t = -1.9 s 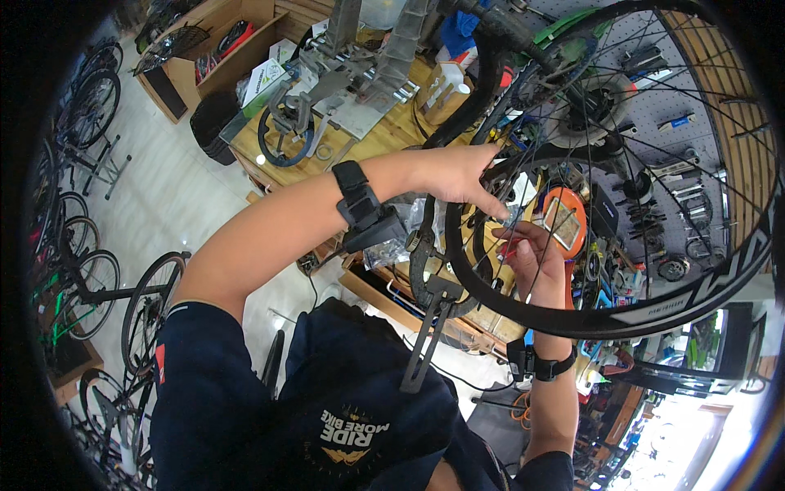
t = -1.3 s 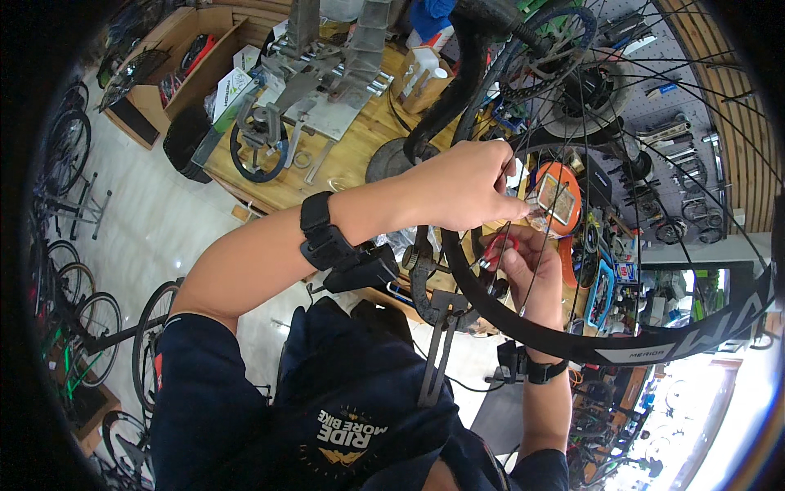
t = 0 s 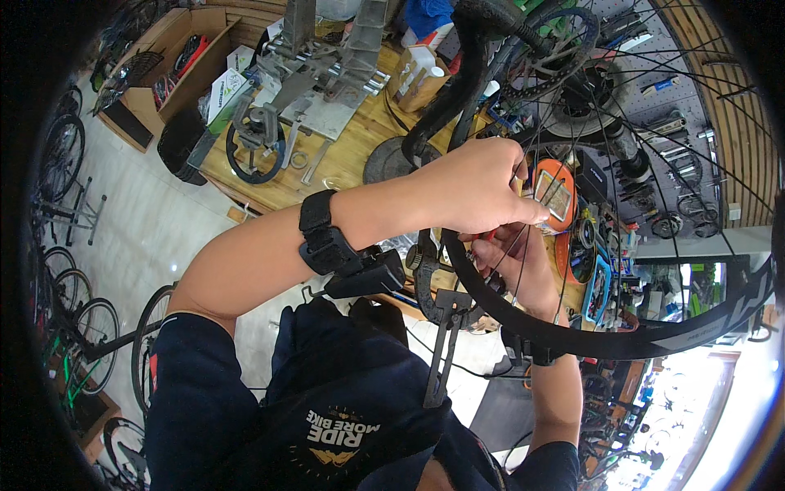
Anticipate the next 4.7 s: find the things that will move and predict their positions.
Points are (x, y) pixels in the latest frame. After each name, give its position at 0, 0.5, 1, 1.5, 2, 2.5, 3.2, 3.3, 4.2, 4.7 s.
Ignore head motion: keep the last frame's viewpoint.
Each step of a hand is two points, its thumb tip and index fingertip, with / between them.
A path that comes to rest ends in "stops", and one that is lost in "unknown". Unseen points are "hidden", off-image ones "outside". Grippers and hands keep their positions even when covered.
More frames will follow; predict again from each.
red spoke wrench: (486, 237) (486, 233) (489, 248) (482, 231) (489, 243) (493, 254) (497, 249) (495, 251) (495, 250) (488, 246)
left hand: (539, 216)/(509, 190) (541, 216)/(505, 192) (554, 215)/(511, 193) (543, 215)/(506, 187) (549, 217)/(510, 193) (535, 220)/(501, 187) (533, 214)/(499, 186) (534, 214)/(500, 187) (530, 217)/(501, 185) (522, 213)/(495, 178)
right hand: (475, 246)/(480, 221) (461, 227)/(470, 193) (505, 266)/(471, 242) (458, 237)/(461, 211) (494, 239)/(489, 235) (504, 251)/(485, 245) (484, 254)/(481, 245) (489, 255)/(483, 246) (494, 265)/(484, 248) (485, 247)/(476, 234)

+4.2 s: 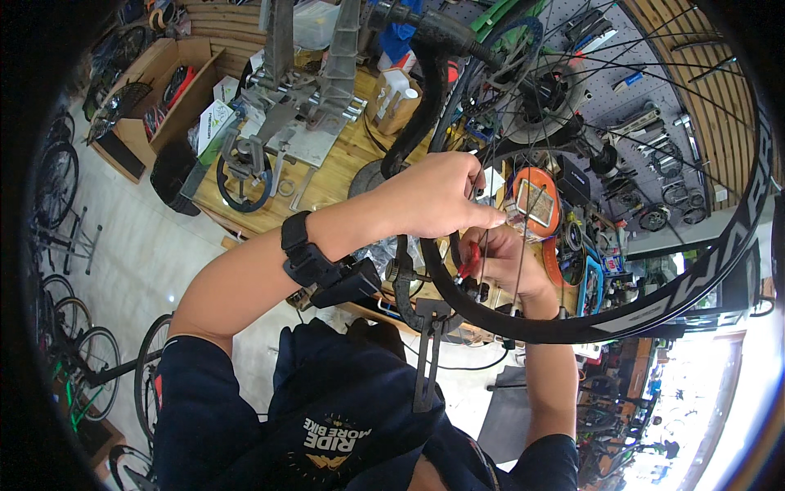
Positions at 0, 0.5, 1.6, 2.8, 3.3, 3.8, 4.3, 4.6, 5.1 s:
red spoke wrench: (470, 258) (462, 254) (466, 260) (478, 269) (472, 263) (462, 249) (462, 250) (476, 259) (491, 268)
left hand: (497, 222)/(469, 196) (490, 220)/(464, 190) (486, 219)/(464, 188) (493, 209)/(468, 196) (487, 209)/(465, 192) (480, 209)/(462, 190) (482, 205)/(461, 188) (510, 178)/(474, 152) (518, 201)/(465, 162)
right hand: (469, 272)/(460, 257) (460, 256)/(451, 244) (478, 254)/(457, 239) (507, 274)/(457, 259) (480, 274)/(458, 257) (443, 257)/(455, 253) (453, 260)/(452, 255) (459, 255)/(461, 255) (497, 265)/(485, 255)

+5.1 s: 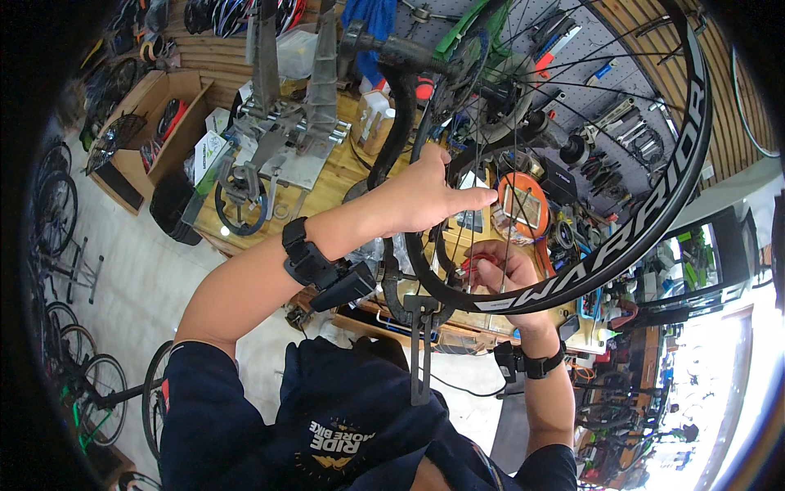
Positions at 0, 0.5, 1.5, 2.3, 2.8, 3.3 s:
red spoke wrench: (475, 264) (454, 258) (466, 266) (449, 249) stops
left hand: (490, 197)/(442, 169) (486, 206)/(455, 182) (513, 197)/(469, 193) (486, 203)/(447, 193) (483, 205)/(450, 192) (480, 193)/(451, 192)
right hand: (479, 260)/(468, 253) (455, 258)/(447, 243) (473, 265)/(455, 265) (425, 249)/(432, 226) (429, 259)/(434, 252) (444, 258)/(445, 260)

